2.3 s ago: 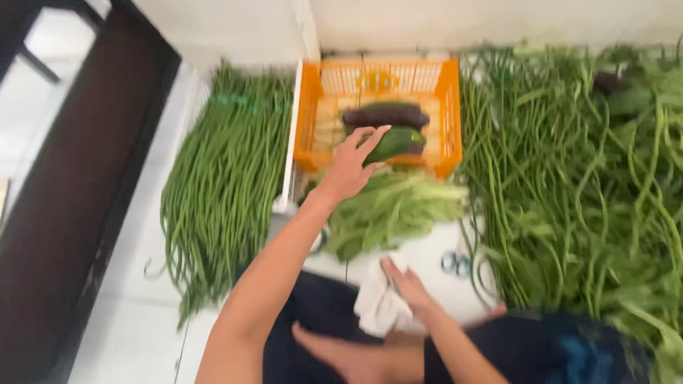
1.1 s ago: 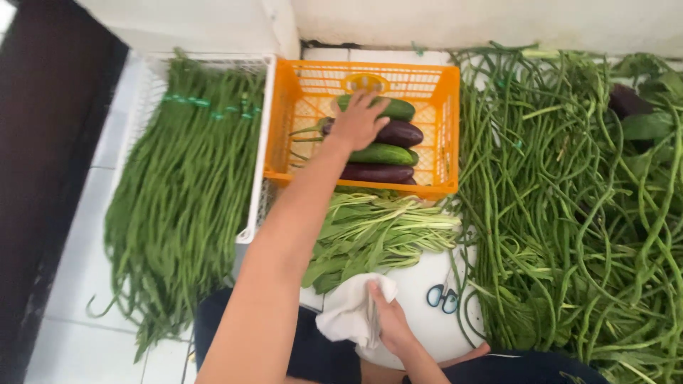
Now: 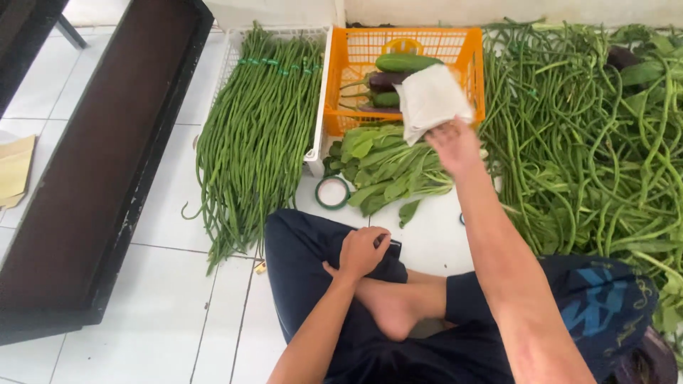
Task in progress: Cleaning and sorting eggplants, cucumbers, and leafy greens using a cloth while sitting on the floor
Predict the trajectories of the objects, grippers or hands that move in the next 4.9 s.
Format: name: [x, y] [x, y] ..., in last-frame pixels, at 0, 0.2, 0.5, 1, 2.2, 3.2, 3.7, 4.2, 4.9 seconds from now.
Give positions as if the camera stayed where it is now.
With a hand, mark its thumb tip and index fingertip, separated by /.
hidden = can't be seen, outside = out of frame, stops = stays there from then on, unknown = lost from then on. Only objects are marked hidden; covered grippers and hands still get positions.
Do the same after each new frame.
green cucumber: hidden hidden outside outside outside [393, 226] [392, 225] [394, 228] [411, 239]
white cloth: [432, 100] [430, 110] [430, 110] [430, 110] [430, 110] [430, 110] [448, 115] [509, 162] [425, 207]
left hand: [390, 235]/[390, 236] [389, 243]/[386, 241] [390, 251]/[377, 252] [398, 256]/[378, 255] [397, 257]/[382, 252] [404, 221]/[402, 212] [403, 222]/[401, 213] [404, 229]/[400, 215] [413, 219]/[416, 216]
right hand: [455, 114]/[448, 117] [453, 156]/[446, 152] [525, 250]/[519, 246] outside outside [450, 128]/[447, 143] [469, 111]/[472, 120] [525, 163]/[521, 151] [414, 222]/[422, 202]

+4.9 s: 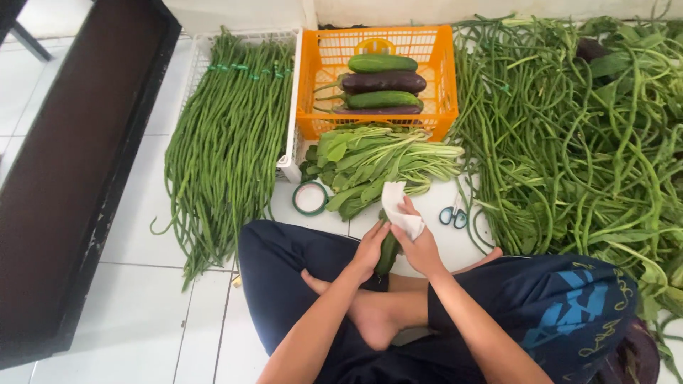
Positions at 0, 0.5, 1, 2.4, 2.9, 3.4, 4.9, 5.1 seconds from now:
green cucumber: [390, 243] [391, 237] [374, 243] [386, 251] [378, 251] [357, 255] hidden [383, 252]
white cloth: [400, 210] [406, 210] [383, 222] [400, 216] [387, 215] [359, 235] [367, 228] [395, 212]
left hand: [391, 223]/[395, 219] [394, 223]/[394, 216] [366, 215]/[372, 215] [391, 224]/[393, 217] [376, 221]/[381, 215] [347, 215]/[357, 210] [344, 215]/[368, 211] [378, 226]/[388, 236]
right hand: [391, 226]/[398, 205] [405, 218]/[393, 229] [375, 235]/[378, 224] [395, 240]/[400, 211] [386, 242]/[379, 226] [368, 283]/[356, 241] [369, 267]/[364, 235] [392, 239]/[395, 211]

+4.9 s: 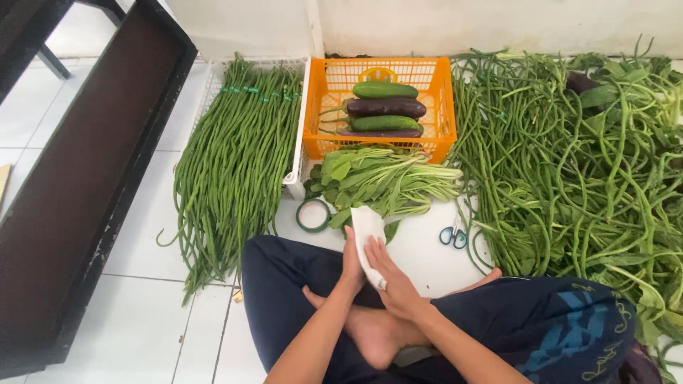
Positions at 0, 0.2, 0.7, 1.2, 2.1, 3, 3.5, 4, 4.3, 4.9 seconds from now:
green cucumber: hidden [383, 267] [383, 264] [384, 262] [369, 262] [393, 265] [374, 266] [388, 267] [397, 268] [385, 269]
white cloth: [368, 240] [395, 225] [374, 239] [402, 228] [370, 240] [409, 225] [378, 237] [366, 240] [417, 222] [397, 225]
left hand: [346, 229]/[369, 225] [379, 240]/[388, 250] [355, 230]/[364, 224] [391, 245]/[387, 231] [353, 227]/[370, 228] [393, 245]/[397, 241] [370, 238]/[377, 231] [362, 238]/[352, 225] [399, 250]/[399, 255] [387, 244]/[387, 248]
right hand: [370, 279]/[365, 247] [392, 252]/[395, 225] [370, 276]/[366, 246] [394, 250]/[406, 220] [369, 277]/[365, 246] [406, 247]/[411, 225] [376, 272]/[379, 240] [367, 278]/[364, 248] [414, 240]/[423, 216] [394, 254]/[397, 226]

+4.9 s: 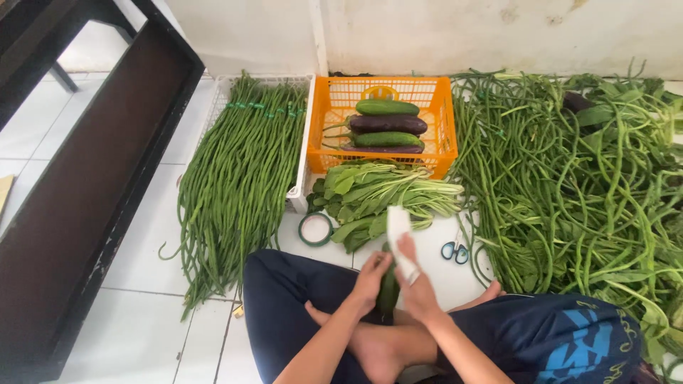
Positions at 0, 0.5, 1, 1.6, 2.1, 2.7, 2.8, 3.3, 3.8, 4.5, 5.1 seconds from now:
green cucumber: [387, 284] [376, 281] [379, 285] [378, 279] hidden hidden hidden [388, 273] [395, 278] [393, 282] [381, 268]
white cloth: [400, 239] [381, 245] [384, 244] [388, 242] [367, 255] [366, 257] [375, 253] [405, 241] [414, 236] [408, 235] [388, 242]
left hand: [390, 257]/[390, 262] [369, 251]/[375, 244] [378, 255]/[384, 247] [374, 253]/[382, 252] [358, 252]/[356, 243] [351, 247]/[347, 236] [370, 255]/[365, 247] [390, 258]/[387, 248] [392, 259]/[400, 260] [395, 260]/[396, 261] [372, 249]/[372, 244]
right hand: [397, 268]/[400, 240] [379, 281]/[378, 252] [381, 276]/[382, 248] [385, 273]/[392, 242] [380, 298]/[368, 263] [369, 299]/[363, 266] [373, 292]/[371, 259] [401, 264]/[409, 236] [407, 254]/[417, 225] [402, 259]/[406, 232] [387, 270]/[388, 242]

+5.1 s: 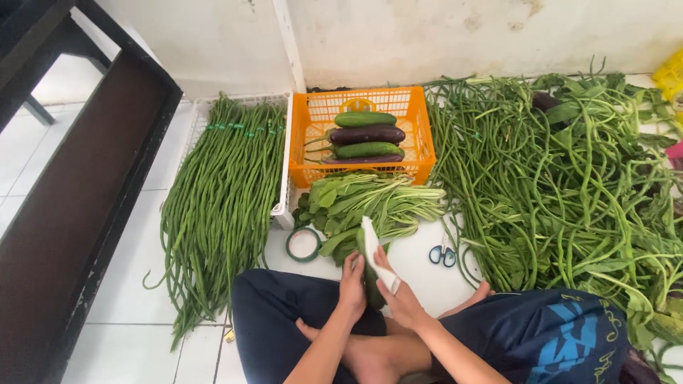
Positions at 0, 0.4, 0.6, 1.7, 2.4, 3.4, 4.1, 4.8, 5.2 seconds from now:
green cucumber: [371, 277] [373, 263] [367, 257] [385, 268] [376, 262] [383, 269] [373, 263] [387, 269] [374, 261]
white cloth: [375, 252] [383, 252] [378, 254] [406, 254] [396, 281] [403, 278] [390, 285] [406, 273] [395, 281]
left hand: [361, 259]/[361, 254] [379, 267]/[364, 248] [373, 264]/[360, 248] [389, 271]/[381, 252] [381, 267]/[367, 245] [387, 272]/[377, 250] [375, 264]/[363, 243] [388, 272]/[381, 251] [374, 263]/[364, 243]
right hand: [376, 279]/[375, 251] [383, 274]/[384, 248] [378, 279]/[376, 251] [408, 259]/[400, 252] [395, 262]/[406, 273] [410, 255]/[404, 260] [392, 262]/[394, 265] [416, 253]/[416, 267] [394, 266]/[388, 259]

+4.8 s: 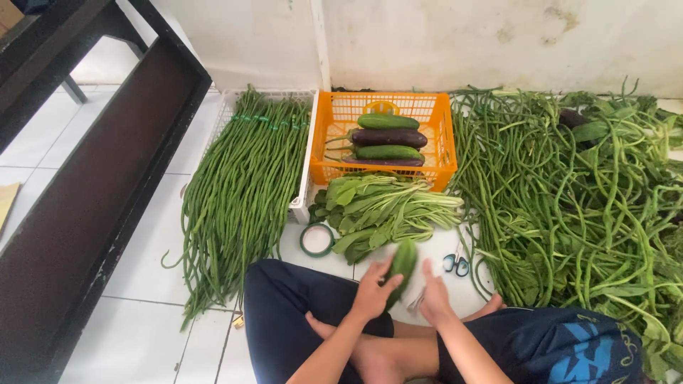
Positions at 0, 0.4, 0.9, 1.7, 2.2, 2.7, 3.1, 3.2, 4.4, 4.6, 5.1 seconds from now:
green cucumber: [399, 273] [387, 265] [403, 271] [378, 251] [380, 275] [407, 285] [384, 270] [392, 274] [367, 258] [379, 286] hidden
white cloth: [417, 279] [407, 286] [426, 275] [385, 270] [391, 258] [430, 246] [396, 257] [405, 253] [379, 264] [390, 259] [376, 264]
left hand: [400, 277]/[395, 255] [387, 266]/[379, 245] [404, 279]/[396, 261] [374, 257]/[374, 253] [384, 266]/[380, 258] [402, 280]/[402, 273] [381, 264]/[377, 261] [390, 271]/[387, 266] [370, 261]/[369, 254] [384, 272]/[378, 262] [372, 260]/[376, 254]
right hand: [430, 261]/[427, 275] [408, 271]/[401, 264] [433, 260]/[412, 258] [374, 305]/[376, 275] [385, 298]/[391, 265] [423, 268]/[436, 240] [391, 286]/[392, 258] [399, 283]/[402, 256] [375, 306]/[376, 273] [385, 295]/[389, 264] [372, 305]/[373, 273]

